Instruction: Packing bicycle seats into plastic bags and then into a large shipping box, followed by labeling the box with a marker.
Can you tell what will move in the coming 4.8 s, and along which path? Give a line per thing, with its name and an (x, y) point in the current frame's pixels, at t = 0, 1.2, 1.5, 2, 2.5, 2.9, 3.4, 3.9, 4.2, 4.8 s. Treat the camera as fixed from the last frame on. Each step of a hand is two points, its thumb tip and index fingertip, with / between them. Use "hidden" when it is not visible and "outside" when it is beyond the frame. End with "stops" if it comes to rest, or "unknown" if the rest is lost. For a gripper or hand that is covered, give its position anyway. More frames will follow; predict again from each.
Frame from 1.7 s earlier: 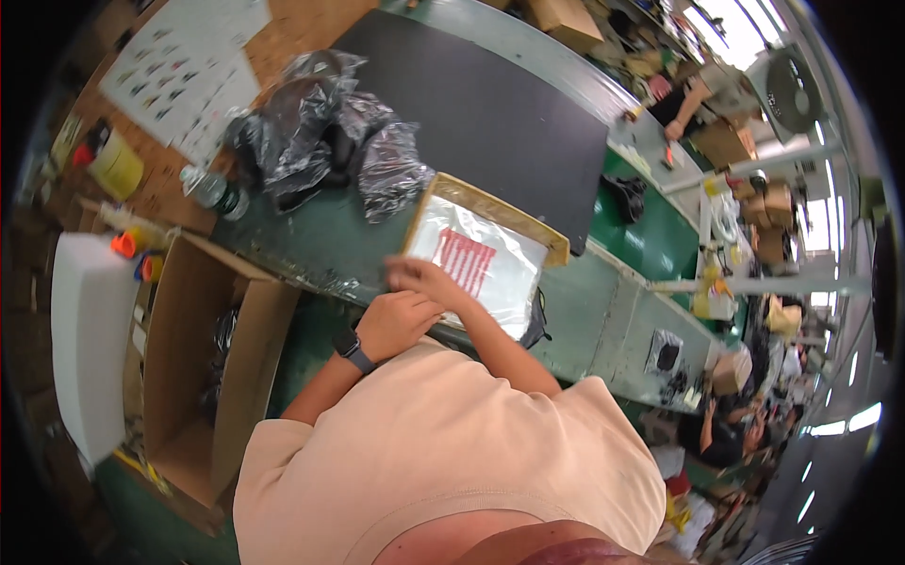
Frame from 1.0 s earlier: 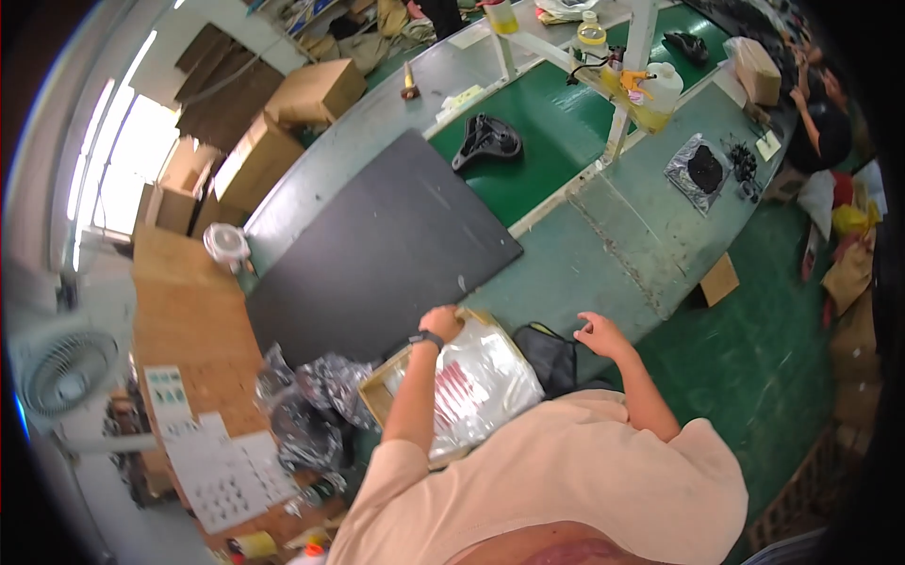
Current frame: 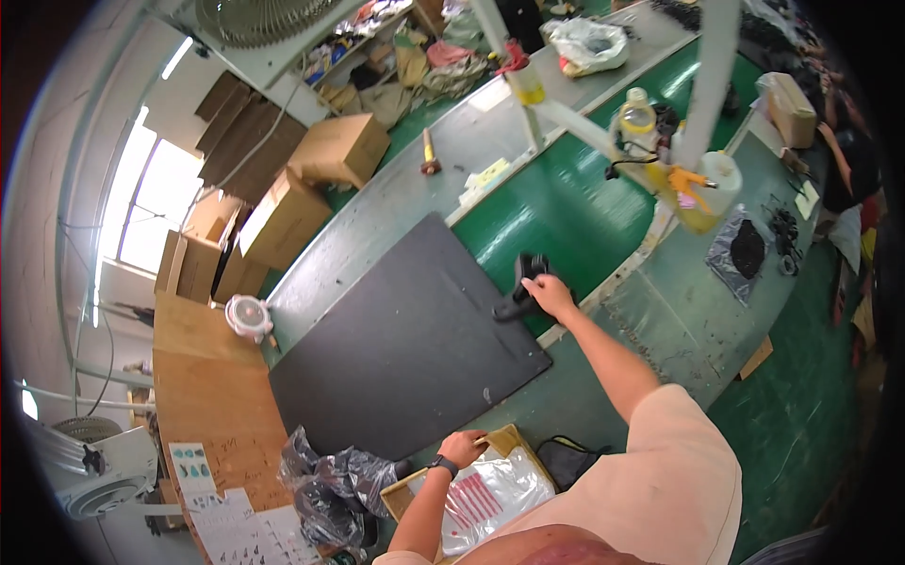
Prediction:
black bicycle seat: (525, 287) (605, 479) (588, 483) (598, 499) (588, 500) (602, 491) (610, 532) (593, 538) (548, 554) outside
clear plastic bag with red print: (489, 499) (489, 499) (489, 499) (489, 499) (489, 499) (484, 506) (501, 534) (501, 550) (489, 560) outside
left hand: (489, 442)/(486, 433) (524, 473)/(518, 472) (535, 476)/(526, 475) (539, 476)/(532, 471) (514, 479)/(516, 475) (492, 510)/(495, 505) (588, 537)/(588, 532) (556, 553)/(564, 547) (463, 563)/(473, 557) (405, 556)/(411, 553)
right hand: (530, 280)/(537, 292) (636, 482)/(615, 498) (608, 482)/(598, 487) (586, 527)/(615, 501) (575, 531)/(609, 503) (594, 521)/(610, 500) (627, 554)/(604, 551) (606, 558)/(586, 559) outside outside

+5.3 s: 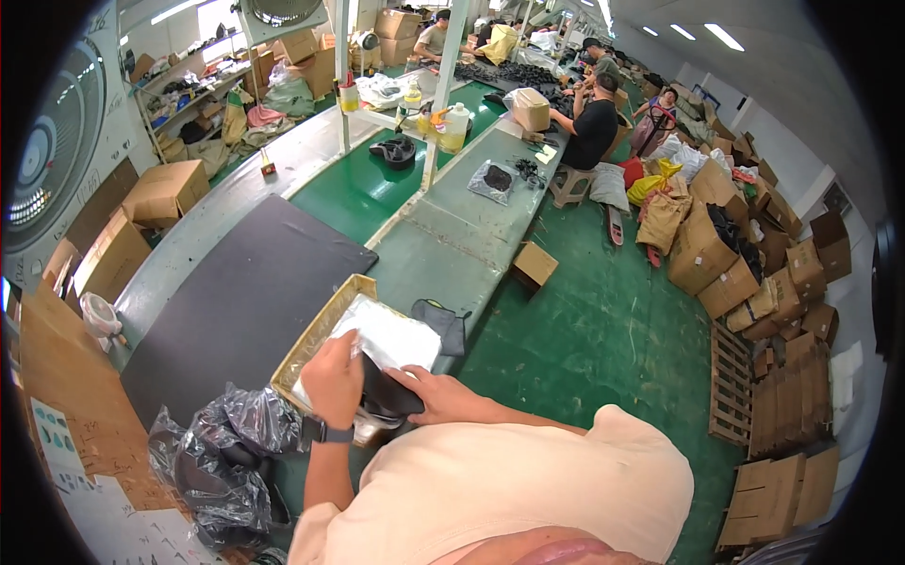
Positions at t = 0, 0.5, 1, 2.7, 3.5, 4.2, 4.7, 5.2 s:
black bicycle seat: (382, 391) (397, 359) (361, 360) hidden hidden hidden hidden hidden
clear plastic bag with red print: (365, 386) (398, 354) (358, 356) hidden hidden hidden hidden hidden
left hand: (355, 349)/(355, 335) (411, 379)/(398, 356) (396, 370)/(401, 352) (354, 389)/(332, 371) (449, 371)/(443, 345) (459, 343)/(448, 328) (321, 262)/(296, 265) (345, 278)/(341, 299)
right hand: (415, 420)/(391, 368) (415, 382)/(407, 385) (402, 410)/(398, 369) (382, 411)/(359, 389) (542, 443)/(542, 447) (564, 392)/(562, 396) (530, 404)/(533, 406) (519, 347)/(519, 343)

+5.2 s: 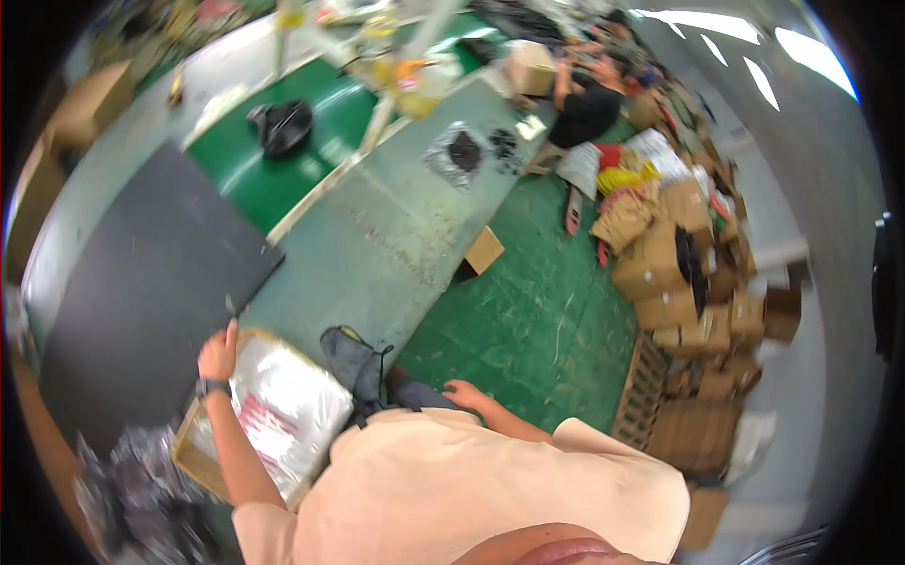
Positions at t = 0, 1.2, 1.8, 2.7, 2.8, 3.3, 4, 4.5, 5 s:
black bicycle seat: (281, 127) (270, 144) (358, 279) (362, 332) (355, 324) (350, 325) (378, 333) (401, 333) (374, 385)
clear plastic bag with red print: (280, 414) (280, 414) (280, 414) (280, 414) (280, 414) (280, 414) (278, 418) (309, 426) (300, 449)
left hand: (233, 321)/(231, 338) (223, 331)/(223, 341) (217, 330)/(214, 346) (302, 376)/(290, 379) (299, 373)/(289, 376) (278, 373)/(279, 376) (275, 385)/(279, 389) (356, 378)/(350, 377) (343, 418)/(343, 412)
right hand: (441, 393)/(443, 383) (282, 115)/(279, 131) (377, 317)/(392, 286) (359, 344)/(372, 351) (348, 335)/(361, 343) (350, 335)/(366, 348) (380, 344)/(388, 353) (418, 350)/(403, 368) (389, 398)/(380, 415)

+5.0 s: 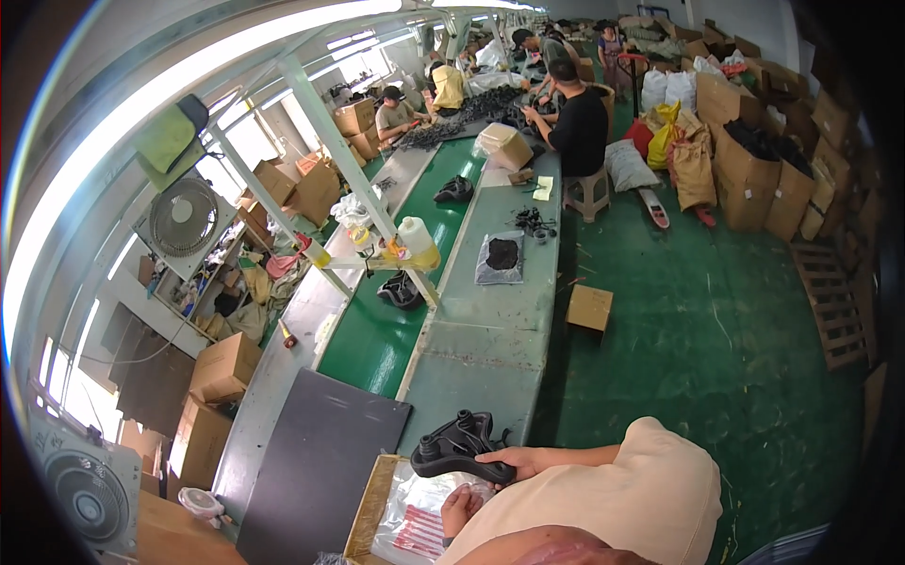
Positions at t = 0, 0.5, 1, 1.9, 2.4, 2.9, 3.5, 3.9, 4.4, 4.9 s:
black bicycle seat: (457, 449) (485, 445) (483, 495) (510, 475) (487, 486) (548, 465) (592, 479) (616, 485) (453, 427) (312, 519)
clear plastic bag with red print: (427, 514) (430, 517) (447, 509) (495, 479) (478, 489) (547, 462) (590, 476) (612, 482) (446, 423) (307, 517)
left hand: (466, 489)/(468, 485) (431, 513)/(437, 516) (425, 495)/(429, 494) (485, 507)/(475, 504) (468, 517)/(467, 505) (478, 531)/(473, 516) (490, 539)/(483, 525) (491, 541)/(484, 526) (446, 511)/(441, 483) (312, 531)/(313, 532)
right hand: (480, 458)/(481, 474) (508, 484)/(496, 486) (501, 542)/(493, 496) (513, 503)/(509, 508) (504, 531)/(502, 489) (550, 495)/(554, 487) (638, 507)/(645, 497) (613, 521)/(616, 507) (473, 502)/(467, 482) (476, 468)/(467, 448)

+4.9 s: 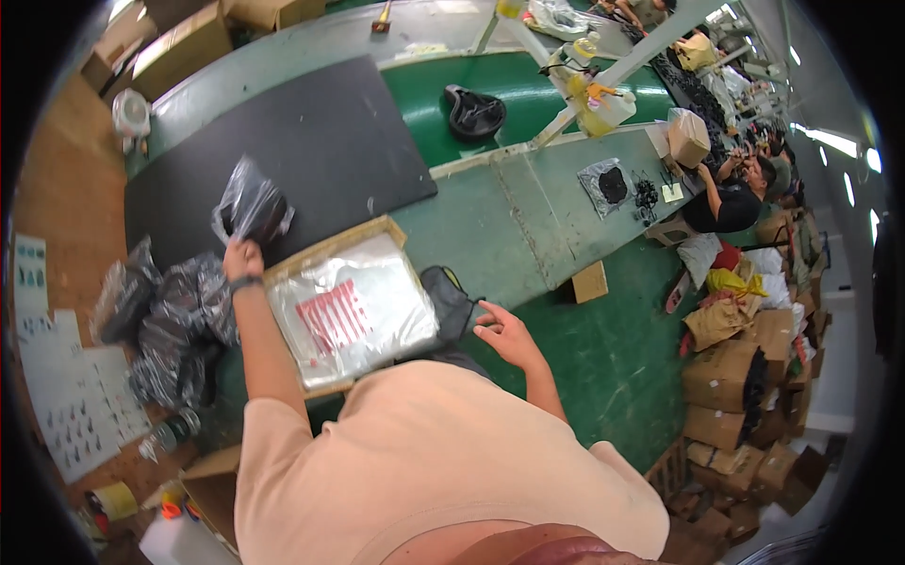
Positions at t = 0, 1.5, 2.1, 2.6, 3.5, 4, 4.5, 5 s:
black bicycle seat: (256, 209) (309, 219) stops
black bicycle seat: (475, 113) (546, 226) (538, 272) (519, 298) (431, 326) (422, 296) (394, 306) (387, 295)
clear plastic bag with red print: (253, 203) (311, 215) stops
clear plastic bag with red print: (349, 312) (349, 312) (349, 312) (370, 299) (353, 315) (342, 339) (378, 371) (356, 349)
left hand: (247, 227)/(247, 229) (425, 288)/(421, 282) (408, 282)/(406, 283) (379, 285)/(382, 287) (406, 345)/(408, 341) (263, 381)/(268, 376) (332, 383)/(341, 380) (275, 339)/(287, 333)
right hand: (485, 328)/(490, 300) (544, 265)/(544, 269) (536, 285)/(512, 293) (520, 278)/(513, 281) (457, 363)/(432, 359) (445, 349)/(416, 336) (418, 370)/(388, 359) (390, 393)/(388, 340)

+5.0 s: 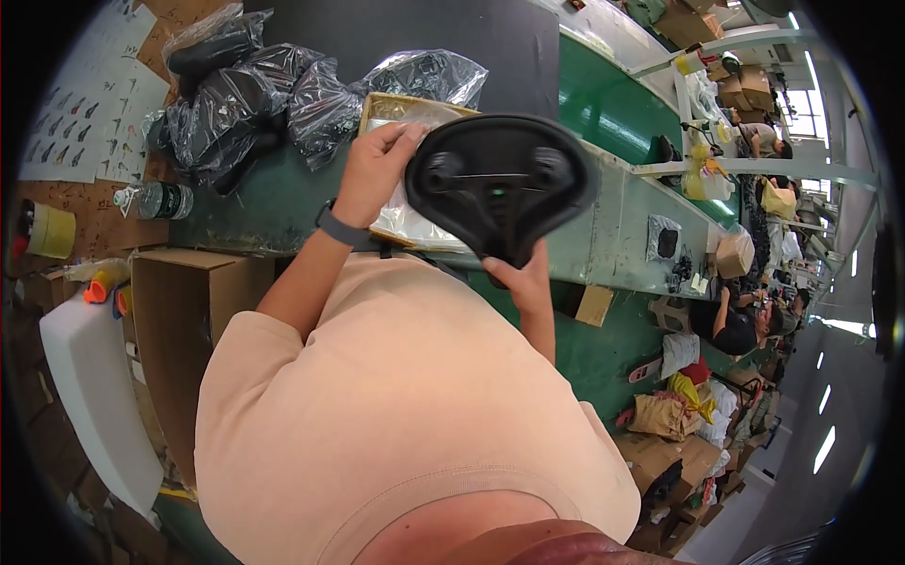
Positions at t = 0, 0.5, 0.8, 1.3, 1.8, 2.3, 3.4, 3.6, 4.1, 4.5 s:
black bicycle seat: (499, 181) (458, 169) (474, 160) (414, 86) (376, 36) stops
black bicycle seat: (665, 150) (665, 150) (665, 150) (665, 150) (665, 150) (665, 150) (683, 144) (674, 136) (627, 149) (599, 209)
clear plastic bag with red print: (428, 212) (456, 165) (481, 152) (425, 77) (376, 35) stops
left hand: (419, 132)/(432, 136) (520, 237)/(542, 220) (468, 206)/(479, 185) (447, 220)/(456, 212) (429, 245)/(432, 236) (505, 237)/(515, 226) (522, 140)/(503, 140) (521, 138)/(505, 139) (527, 138)/(510, 137) (536, 136)/(533, 127)
right hand: (487, 259)/(508, 211) (462, 229)/(469, 196) (478, 216)/(470, 206) (420, 137)/(442, 102) (417, 205)/(416, 198) (524, 283)/(536, 277) (641, 140)/(654, 139) (643, 139)/(658, 139) (602, 141)/(602, 147) (600, 246)/(584, 243)

